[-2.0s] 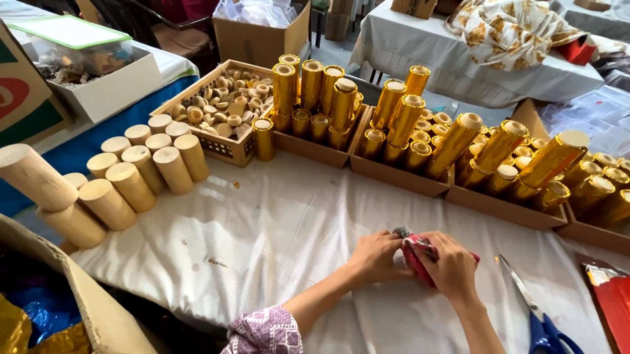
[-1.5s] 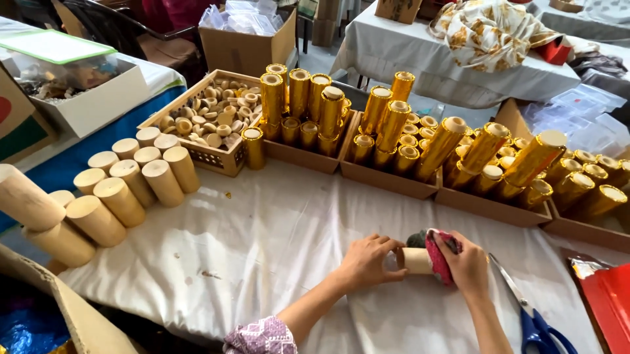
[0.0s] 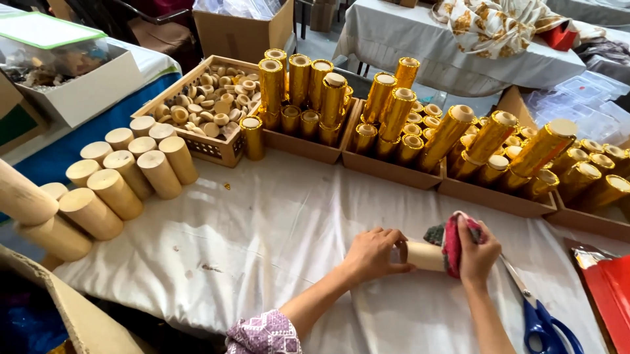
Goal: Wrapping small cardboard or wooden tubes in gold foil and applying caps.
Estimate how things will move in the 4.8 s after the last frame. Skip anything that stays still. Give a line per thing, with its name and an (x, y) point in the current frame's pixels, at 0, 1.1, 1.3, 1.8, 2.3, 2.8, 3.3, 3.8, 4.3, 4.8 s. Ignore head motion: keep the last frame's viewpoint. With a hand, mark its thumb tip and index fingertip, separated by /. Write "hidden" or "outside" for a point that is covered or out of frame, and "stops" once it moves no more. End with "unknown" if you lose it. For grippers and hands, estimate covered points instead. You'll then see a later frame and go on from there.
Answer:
hollow wooden tube: (429, 257) (422, 245) (422, 244) (408, 242) (410, 244) (402, 238) (413, 245) (414, 243) (420, 249) (394, 230)
red patterned cloth: (456, 242) (466, 241) (452, 235) (424, 241) (424, 239) (418, 242) (429, 240) (431, 245) (443, 237) (454, 241)
left hand: (414, 270)/(399, 251) (402, 259)/(407, 233) (406, 259)/(406, 225) (405, 258)/(395, 215) (406, 259)/(396, 215) (405, 254)/(393, 213) (404, 260)/(399, 230) (405, 258)/(398, 229) (405, 261)/(400, 232) (406, 236)/(383, 200)
right hand: (458, 218)/(460, 229) (477, 221)/(468, 225) (459, 225)/(463, 220) (418, 228)/(429, 227) (425, 229)/(435, 226) (408, 231)/(423, 229) (423, 223)/(437, 228) (419, 231)/(432, 230) (439, 214)/(449, 220) (465, 216)/(466, 220)

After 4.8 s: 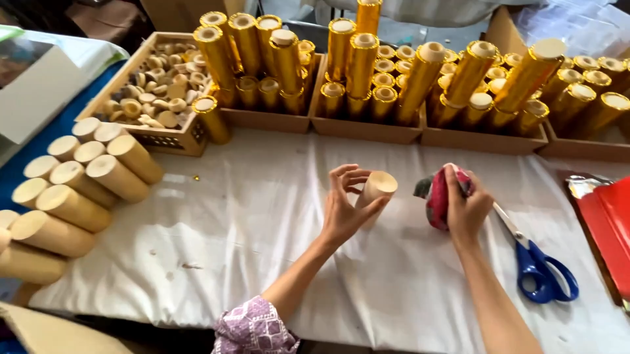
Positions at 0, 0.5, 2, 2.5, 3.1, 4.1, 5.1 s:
hollow wooden tube: (375, 197) (372, 198) (382, 205) (399, 196) (406, 200) (397, 195) (397, 192)
red patterned cloth: (442, 197) (393, 210) (411, 207) (428, 203) (432, 212) (426, 201) (425, 203)
left hand: (388, 201)/(360, 167) (386, 218)/(380, 169) (406, 214)/(375, 183) (375, 186)/(388, 189) (394, 218)/(399, 192) (402, 214)/(391, 183) (391, 190)/(392, 192)
right hand: (450, 168)/(453, 172) (388, 208)/(396, 189) (413, 194)/(406, 179) (432, 193)/(431, 169) (436, 201)/(433, 179) (428, 179)/(424, 180) (436, 182)/(440, 184)

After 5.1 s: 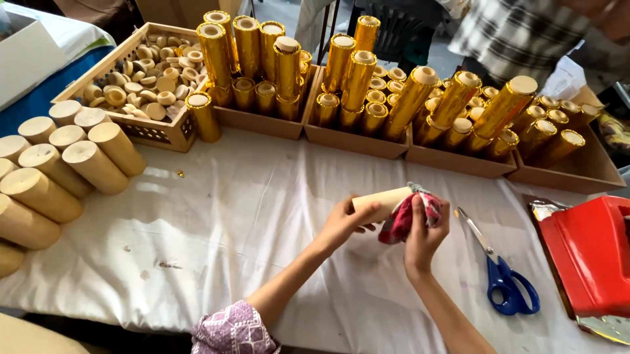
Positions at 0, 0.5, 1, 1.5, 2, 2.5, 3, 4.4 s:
hollow wooden tube: (381, 205) (381, 212) (385, 213) (384, 212) (385, 208) (385, 208) (386, 210) (393, 211)
red patterned cloth: (407, 216) (441, 203) (472, 200) stops
left hand: (376, 202)/(375, 205) (374, 230)/(368, 202) (385, 236)/(373, 200) (376, 235)/(372, 202) (374, 232)/(368, 191) (373, 232)/(367, 191) (373, 234)/(364, 190) (56, 72)/(61, 60)
right hand: (418, 197)/(420, 200) (455, 184)/(464, 184) (414, 209)/(405, 185) (438, 189)/(446, 181) (381, 233)/(387, 200) (428, 198)/(419, 184) (379, 237)/(388, 198) (384, 247)/(388, 206)

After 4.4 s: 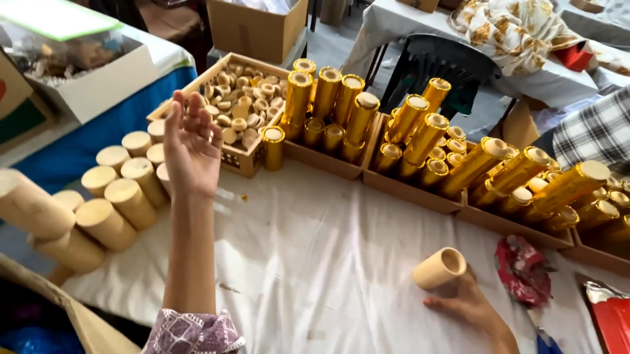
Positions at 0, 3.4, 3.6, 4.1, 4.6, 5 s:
hollow wooden tube: (439, 268) (433, 251) stops
gold foil sheet with silver back: hidden (77, 262) (308, 217) (444, 206) (466, 190) (468, 188)
left hand: (174, 105)/(178, 94) (18, 235)/(40, 228) (292, 197)/(284, 189) (427, 164)/(421, 159) (441, 200)/(429, 173) (423, 186)/(411, 158)
right hand: (423, 303)/(431, 260) (440, 225)/(438, 216) (486, 236)/(487, 204) (514, 188)/(478, 168) (471, 198)/(502, 165) (489, 195)/(529, 170)

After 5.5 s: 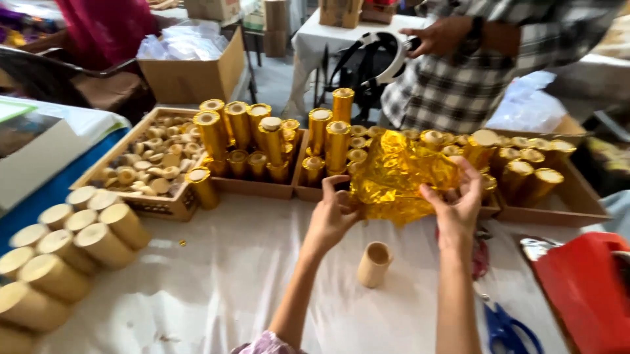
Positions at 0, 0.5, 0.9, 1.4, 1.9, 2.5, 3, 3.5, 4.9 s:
gold foil sheet with silver back: (401, 177) (413, 175) (401, 186) (377, 176) (382, 171) (380, 173) (381, 182) (390, 176) (388, 248)
left hand: (366, 211)/(343, 179) (357, 205)/(341, 181) (364, 204)/(353, 180) (341, 192)/(327, 174) (352, 202)/(348, 177) (357, 214)/(350, 176) (349, 220)/(347, 182) (363, 196)/(349, 178) (353, 198)/(325, 160)
right hand: (422, 189)/(456, 160) (437, 186)/(487, 164) (422, 188)/(460, 157) (406, 196)/(428, 180) (410, 201)/(412, 173) (409, 222)/(413, 171) (421, 226)/(408, 179) (417, 226)/(420, 175) (412, 203)/(412, 180)

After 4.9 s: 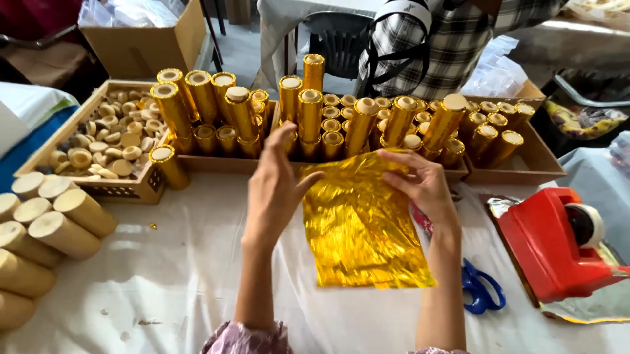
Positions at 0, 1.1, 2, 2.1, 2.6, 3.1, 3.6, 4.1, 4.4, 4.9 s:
hollow wooden tube: hidden (374, 224) (364, 245) (364, 248) (361, 258) (361, 257) (361, 257) (367, 260) (370, 257) (369, 253)
gold foil sheet with silver back: (362, 222) (298, 173) (342, 225) (342, 225) (341, 226) (345, 227) (344, 224) (344, 224) (348, 227) (348, 234)
left hand: (323, 171)/(290, 130) (314, 212)/(315, 214) (355, 269)/(339, 222) (356, 270)/(336, 217) (356, 273)/(335, 217) (353, 271)/(336, 218) (354, 280)/(347, 227) (359, 278)/(364, 249) (358, 275)/(363, 251) (358, 267)/(356, 247)
right hand: (386, 174)/(386, 150) (380, 247)/(374, 211) (357, 250)/(354, 222) (356, 262)/(351, 228) (371, 280)/(356, 241) (358, 275)/(352, 243) (369, 269)/(361, 244) (370, 266)/(365, 244) (370, 266)/(363, 242) (373, 259)/(365, 237)

